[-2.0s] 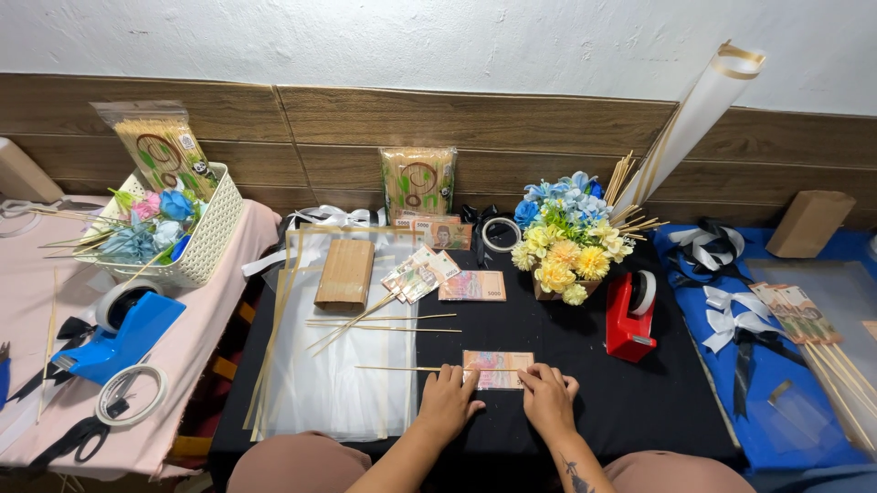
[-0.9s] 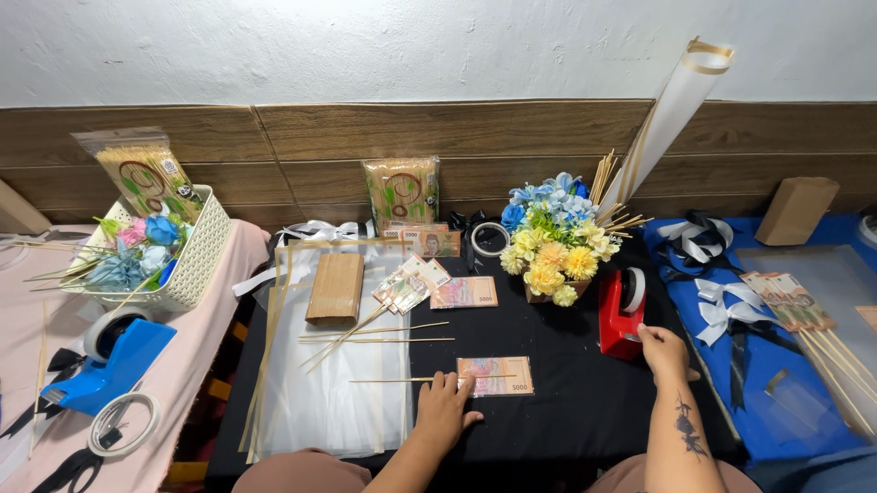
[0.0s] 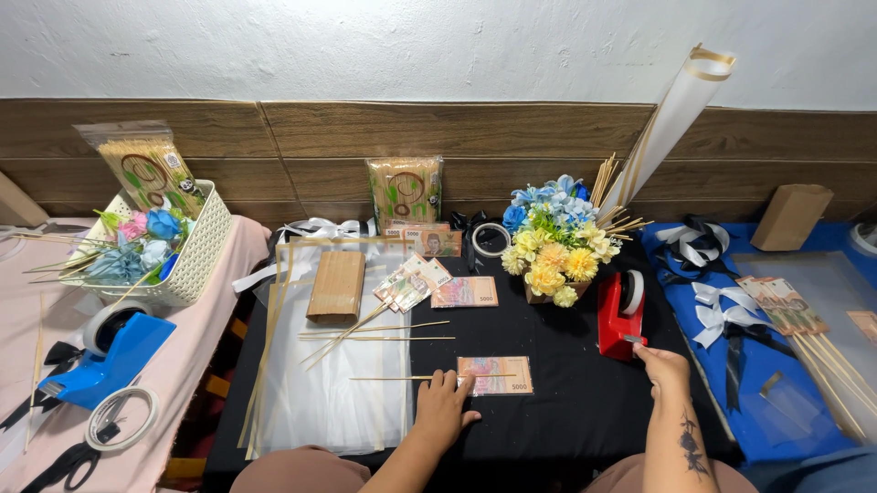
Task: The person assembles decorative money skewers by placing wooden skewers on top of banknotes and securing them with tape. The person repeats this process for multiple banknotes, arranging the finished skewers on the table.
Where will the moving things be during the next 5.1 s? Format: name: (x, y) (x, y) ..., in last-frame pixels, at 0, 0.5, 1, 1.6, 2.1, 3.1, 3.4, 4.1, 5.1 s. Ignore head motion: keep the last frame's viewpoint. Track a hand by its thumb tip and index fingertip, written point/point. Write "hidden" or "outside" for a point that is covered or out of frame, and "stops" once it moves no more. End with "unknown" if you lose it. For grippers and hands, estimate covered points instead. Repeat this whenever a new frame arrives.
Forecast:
left hand: (482, 414)/(471, 374) (481, 415)/(470, 375) (481, 415)/(470, 374) (482, 417)/(470, 375) (482, 418)/(470, 375) (481, 418)/(470, 375) (481, 418)/(470, 376) (470, 404)/(457, 377) (467, 401)/(458, 374)
right hand: (634, 342)/(640, 350) (637, 345)/(632, 359) (604, 354)/(604, 362) (515, 372)/(526, 362) (513, 375)/(524, 364) (509, 378)/(508, 373) (509, 382)/(507, 373) (508, 393)/(509, 378) (634, 327)/(633, 333)

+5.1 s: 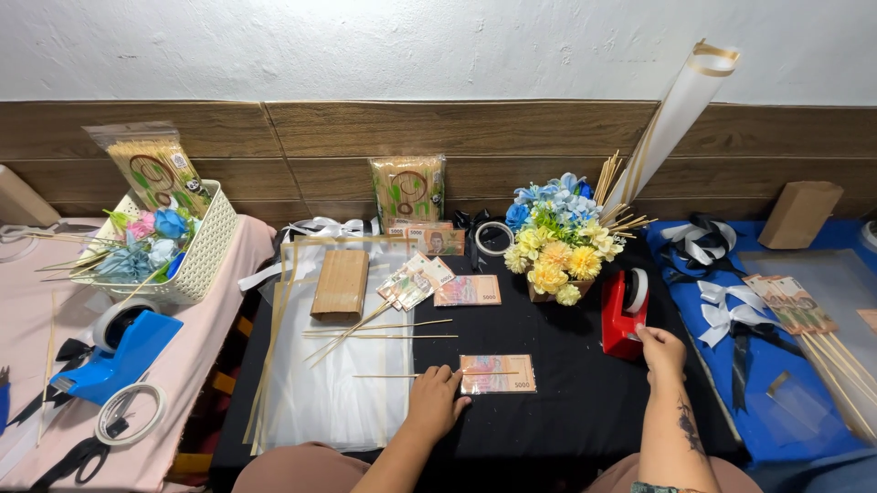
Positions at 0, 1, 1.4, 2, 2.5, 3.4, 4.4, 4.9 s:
left hand: (470, 399)/(461, 373) (470, 400)/(461, 371) (468, 398)/(461, 371) (450, 393)/(456, 366) (454, 387)/(466, 371) (460, 385)/(464, 370) (445, 374)/(448, 376) (440, 375)/(446, 370)
right hand: (637, 326)/(636, 331) (636, 341)/(634, 349) (606, 337)/(606, 340) (475, 375)/(486, 364) (467, 374)/(482, 365) (467, 382)/(472, 378) (557, 369)/(548, 365) (562, 369)/(554, 365)

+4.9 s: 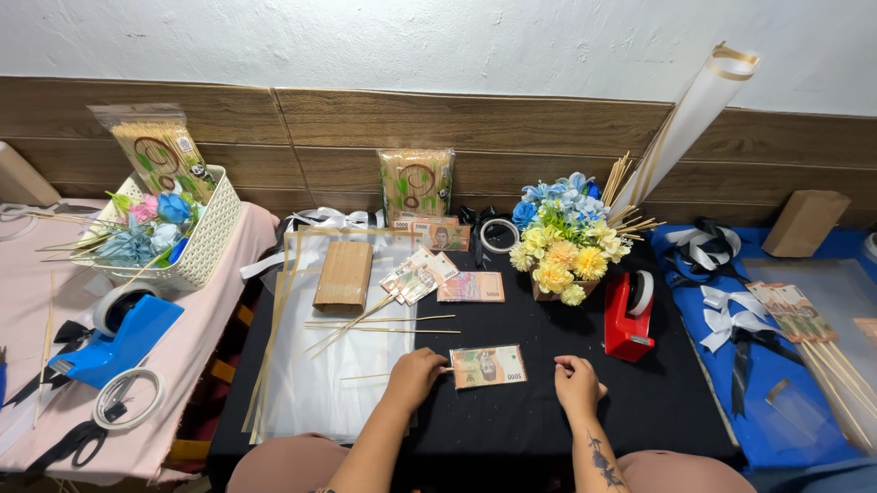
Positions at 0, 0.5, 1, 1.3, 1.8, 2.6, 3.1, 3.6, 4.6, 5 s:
pink-orange 5000 banknote: (488, 366) (486, 367) (484, 365) (486, 366) (487, 368) (427, 268) stops
thin wooden skewer: (423, 371) (424, 374) (423, 373) (423, 372) (424, 371) (380, 296) stops
pink-orange 5000 banknote: (471, 286) (471, 286) (471, 286) (471, 286) (471, 286) (471, 286) (469, 285) (494, 331) (495, 369) (495, 368)
thin wooden skewer: (384, 329) (384, 329) (384, 329) (384, 329) (384, 329) (384, 329) (384, 327) (390, 332) (428, 370) (433, 369)
left hand: (440, 368)/(446, 363) (476, 406)/(470, 363) (474, 405)/(466, 358) (470, 406)/(458, 350) (413, 372)/(420, 364) (376, 316)/(359, 293) (402, 334)/(405, 332) (401, 339)/(404, 338) (440, 367)/(448, 368) (446, 364)/(456, 368)
right hand: (561, 366)/(553, 362) (481, 400)/(494, 358) (497, 381)/(514, 344) (556, 360)/(559, 346) (559, 363)/(557, 357) (549, 364)/(551, 357) (496, 339)/(481, 300) (506, 351)/(497, 336) (509, 388)/(513, 366) (508, 392)/(511, 370)

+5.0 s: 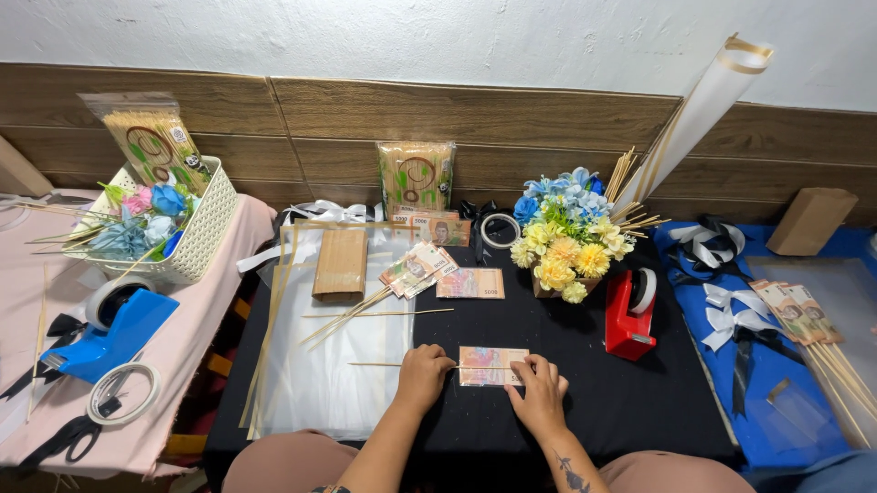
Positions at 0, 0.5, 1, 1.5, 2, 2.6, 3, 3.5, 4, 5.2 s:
left hand: (445, 360)/(455, 365) (442, 362)/(454, 363) (438, 369)/(443, 372) (470, 384)/(462, 362) stops
right hand: (507, 389)/(511, 368) (516, 382)/(509, 372) (514, 381)/(506, 374) (527, 376)/(516, 364) (557, 343)/(554, 325) (645, 323)/(641, 332) (647, 326)/(655, 336) (639, 340)/(642, 345) (643, 342)/(639, 352) (511, 364)/(525, 351)

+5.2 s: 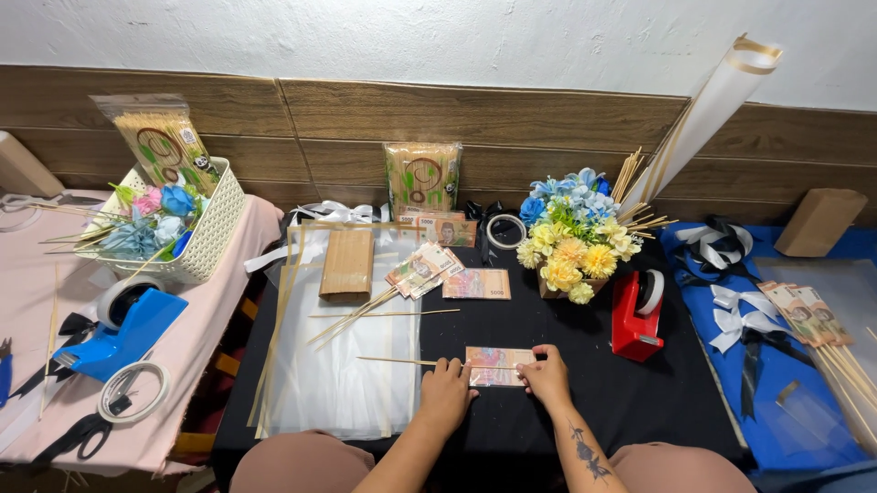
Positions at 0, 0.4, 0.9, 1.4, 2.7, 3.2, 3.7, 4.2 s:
right hand: (519, 366)/(532, 353) (519, 367)/(532, 355) (518, 368)/(535, 365) (516, 370)/(514, 365) (668, 329)/(660, 339) (655, 325)/(661, 330) (646, 343)/(652, 349) (657, 361)/(648, 361)

